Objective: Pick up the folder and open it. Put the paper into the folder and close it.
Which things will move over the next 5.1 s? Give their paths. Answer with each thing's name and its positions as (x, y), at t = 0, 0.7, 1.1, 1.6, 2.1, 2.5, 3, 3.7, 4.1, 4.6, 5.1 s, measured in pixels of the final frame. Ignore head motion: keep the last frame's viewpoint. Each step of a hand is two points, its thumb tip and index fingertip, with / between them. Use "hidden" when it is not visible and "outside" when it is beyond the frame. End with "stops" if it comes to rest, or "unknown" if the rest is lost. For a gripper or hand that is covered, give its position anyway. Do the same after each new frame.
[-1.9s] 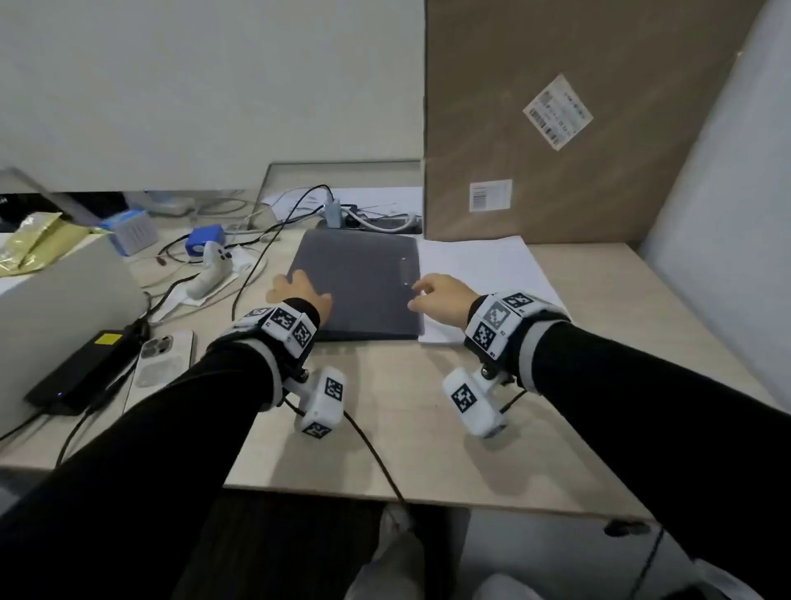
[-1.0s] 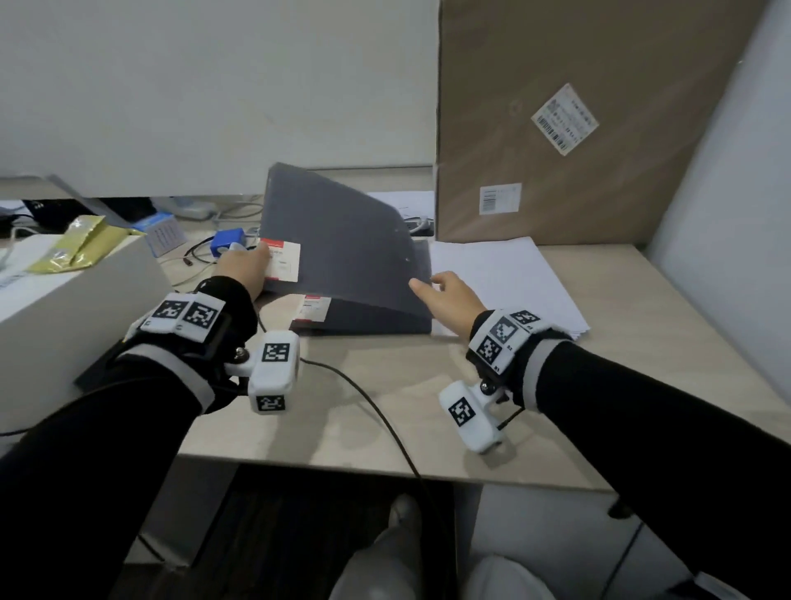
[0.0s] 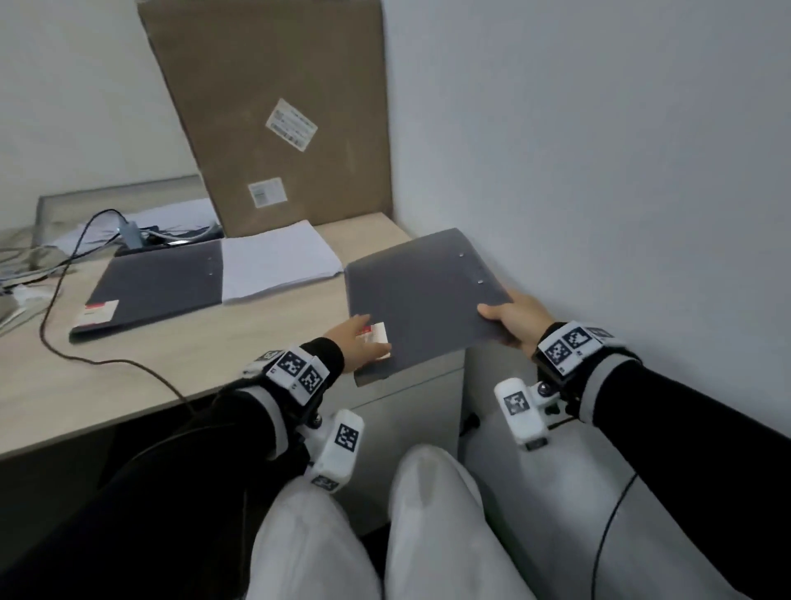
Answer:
gray plastic folder with metal clips: (423, 301) (391, 307) (311, 317) (358, 347) (364, 357) (366, 357) (368, 357) (380, 369) (391, 364) stops
left hand: (391, 345)/(371, 317) (331, 185)/(357, 226) (215, 289)/(238, 290) (172, 379)/(175, 370) (207, 391)/(200, 349) (200, 403)/(204, 353) (213, 367)/(215, 352) (215, 334)/(203, 338) (340, 317)/(327, 297) (351, 327)/(345, 301) (348, 327)/(343, 301)
right hand: (478, 310)/(476, 299) (387, 170)/(353, 194) (294, 288)/(296, 275) (309, 333)/(326, 300) (317, 351)/(326, 312) (317, 350)/(325, 312) (316, 351)/(325, 313) (314, 352)/(322, 314) (367, 294)/(370, 274) (369, 295)/(377, 269) (376, 287)/(383, 272)

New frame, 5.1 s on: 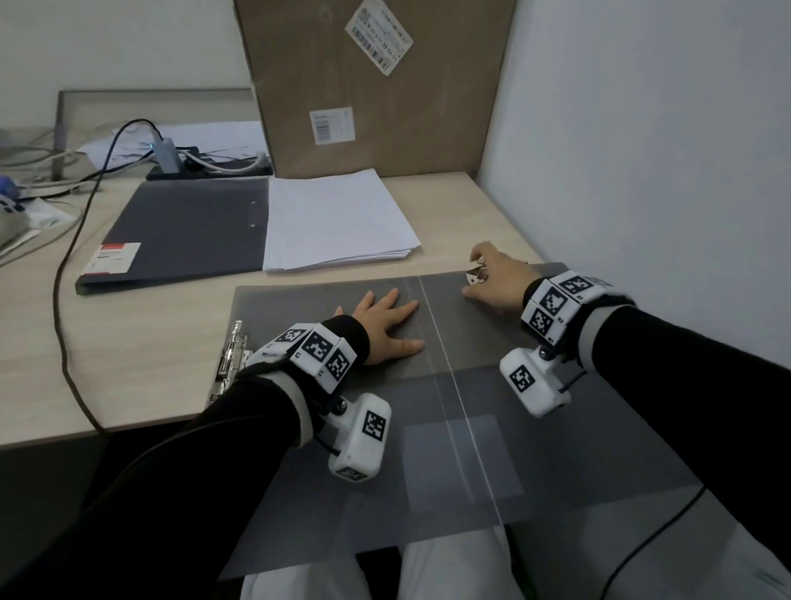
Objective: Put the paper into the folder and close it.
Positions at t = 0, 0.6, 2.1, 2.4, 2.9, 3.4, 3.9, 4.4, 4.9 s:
gray plastic folder with metal clips: (457, 386) (418, 387) stops
stack of white paper: (336, 220) (336, 220) (329, 213) (328, 205) (316, 152) (314, 170) (310, 207) (305, 191) (340, 279)
left hand: (423, 344)/(417, 300) (384, 350)/(380, 304) (292, 218)/(281, 228) (277, 223)/(275, 229) (241, 242)/(241, 217) (249, 192)/(252, 188) (244, 208)/(250, 202) (254, 232)/(254, 226) (240, 283)/(246, 286)
right hand: (463, 288)/(473, 266) (534, 281)/(528, 259) (376, 242)/(396, 242) (385, 237)/(396, 243) (398, 185)/(389, 162) (388, 207)/(387, 188) (378, 220)/(379, 200) (378, 230)/(374, 213) (416, 291)/(413, 282)

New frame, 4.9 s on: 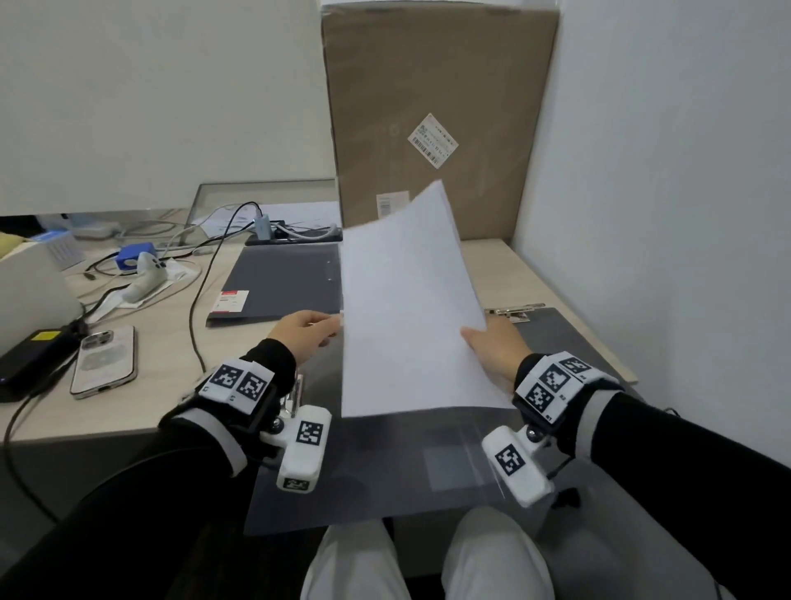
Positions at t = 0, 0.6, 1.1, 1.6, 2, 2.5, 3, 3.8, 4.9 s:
gray plastic folder with metal clips: (463, 430) (477, 409) (499, 389) (499, 388) (496, 387) (503, 396) stops
stack of white paper: (410, 315) (458, 363) (414, 371) (404, 374) (407, 375) (415, 384) (413, 393) (407, 394) (415, 413)
left hand: (337, 317)/(338, 321) (330, 380)/(331, 371) (329, 391)/(348, 373) (331, 396)/(350, 383) (352, 401)/(339, 358) (369, 410)/(356, 369) (370, 412)/(356, 371) (336, 346)/(335, 357) (337, 328)/(336, 325)
right hand: (466, 327)/(463, 322) (519, 375)/(517, 377) (475, 382)/(483, 382) (462, 386)/(466, 385) (462, 391)/(464, 390) (456, 391)/(467, 394) (385, 408)/(395, 342) (369, 432)/(379, 358) (418, 317)/(428, 315)

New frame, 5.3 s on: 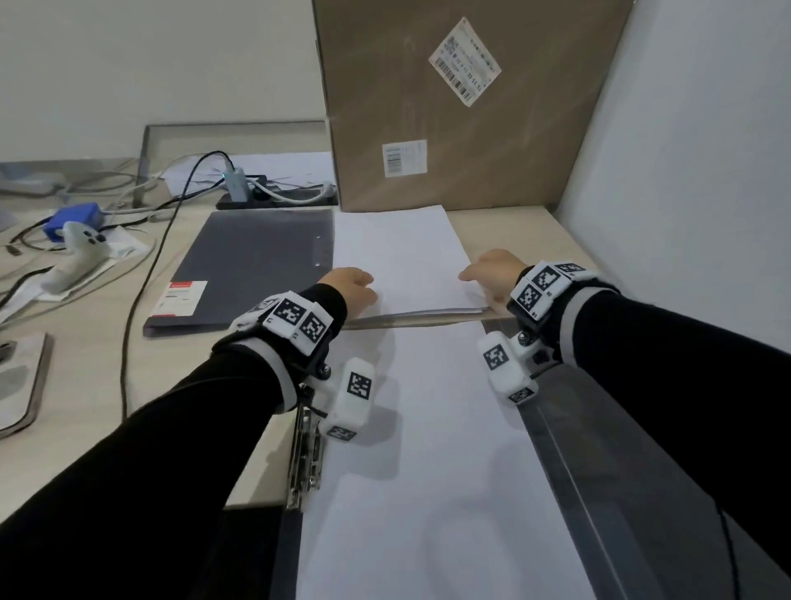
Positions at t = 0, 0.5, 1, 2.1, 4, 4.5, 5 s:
stack of white paper: (402, 260) (391, 257) (415, 200) (537, 342) (568, 488) (587, 476) (526, 501)
left hand: (373, 296)/(371, 281) (371, 306)/(377, 293) (347, 254)/(320, 246) (442, 374)/(410, 346) (465, 490)/(478, 520) (472, 474)/(459, 450) (397, 462)/(381, 451)
right hand: (460, 278)/(470, 282) (440, 249)/(446, 248) (484, 254)/(483, 249) (618, 364)/(603, 365) (652, 468)/(652, 458) (685, 451)/(713, 462) (636, 496)/(639, 491)

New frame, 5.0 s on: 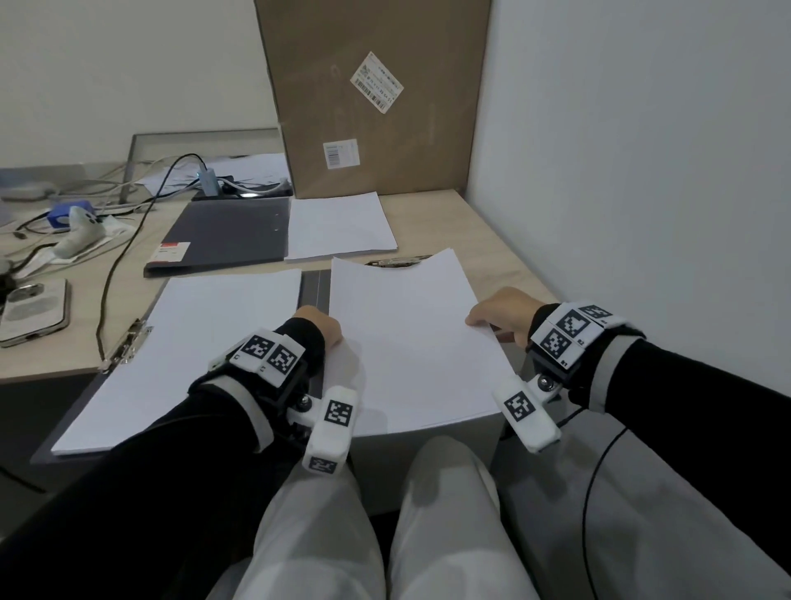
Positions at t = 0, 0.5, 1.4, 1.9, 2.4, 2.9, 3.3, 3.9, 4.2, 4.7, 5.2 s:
stack of white paper: (414, 340) (414, 334) (410, 336) (410, 337) (408, 336) (408, 335) (411, 341) (409, 359) (411, 354) (414, 347) (412, 342)
left hand: (329, 320)/(322, 326) (339, 327)/(333, 329) (374, 413)/(350, 325) (369, 429)/(355, 329) (368, 428)/(355, 327) (379, 397)/(353, 315) (383, 274)/(371, 247) (421, 254)/(425, 245) (387, 228)/(389, 234) (347, 265)/(349, 264) (353, 257)/(351, 258)
right hand: (477, 325)/(476, 319) (481, 323)/(486, 315) (489, 323)/(485, 315) (476, 330)/(485, 316) (462, 331)/(470, 304) (462, 322)/(475, 295) (435, 279)/(449, 253) (431, 279)/(436, 276) (433, 277)/(440, 268) stops

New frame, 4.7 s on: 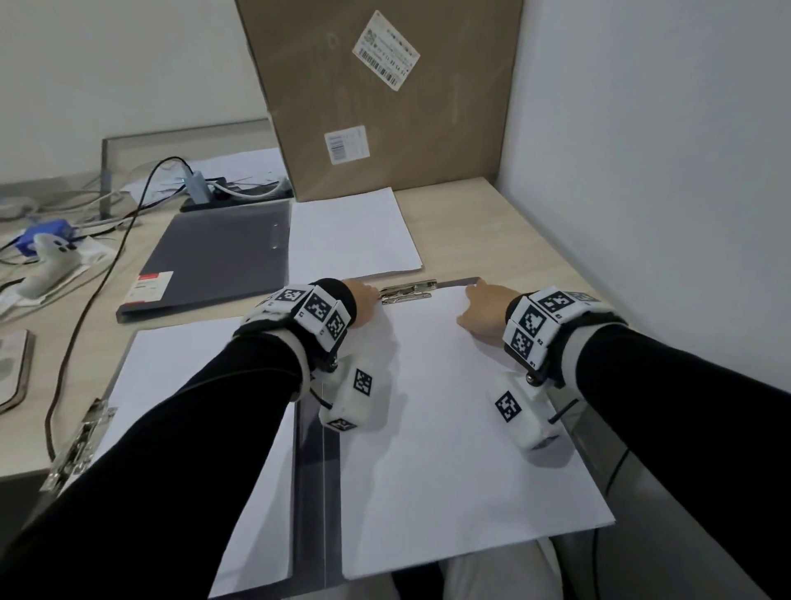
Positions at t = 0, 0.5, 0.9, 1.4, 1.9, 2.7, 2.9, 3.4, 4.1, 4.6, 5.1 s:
gray plastic folder with metal clips: (316, 421) (316, 421) (316, 421) (316, 421) (315, 434) outside outside (504, 415) (486, 354) (472, 241) (486, 214)
stack of white paper: (185, 427) (185, 427) (185, 427) (185, 427) (185, 427) (239, 417) (323, 398) hidden hidden hidden hidden
stack of white paper: (455, 421) (452, 418) (452, 417) (466, 446) (466, 446) (466, 446) (466, 446) (555, 536) hidden hidden hidden
left hand: (361, 301)/(363, 295) (367, 291)/(365, 287) (357, 298)/(362, 290) (265, 314)/(280, 288) (110, 452)/(99, 419) (0, 267)/(51, 271) (176, 156)/(232, 171) (377, 404)/(363, 428) (410, 396)/(393, 353) (421, 289)/(417, 253) (459, 243)/(443, 232)
right hand: (467, 309)/(478, 292) (466, 311)/(473, 292) (462, 312)/(472, 290) (450, 307)/(461, 273) (349, 405)/(375, 351) (337, 337)/(362, 309) (279, 117)/(290, 203) (610, 387)/(576, 366) (610, 383)/(579, 341) (520, 270)/(538, 242) (462, 262)/(475, 230)

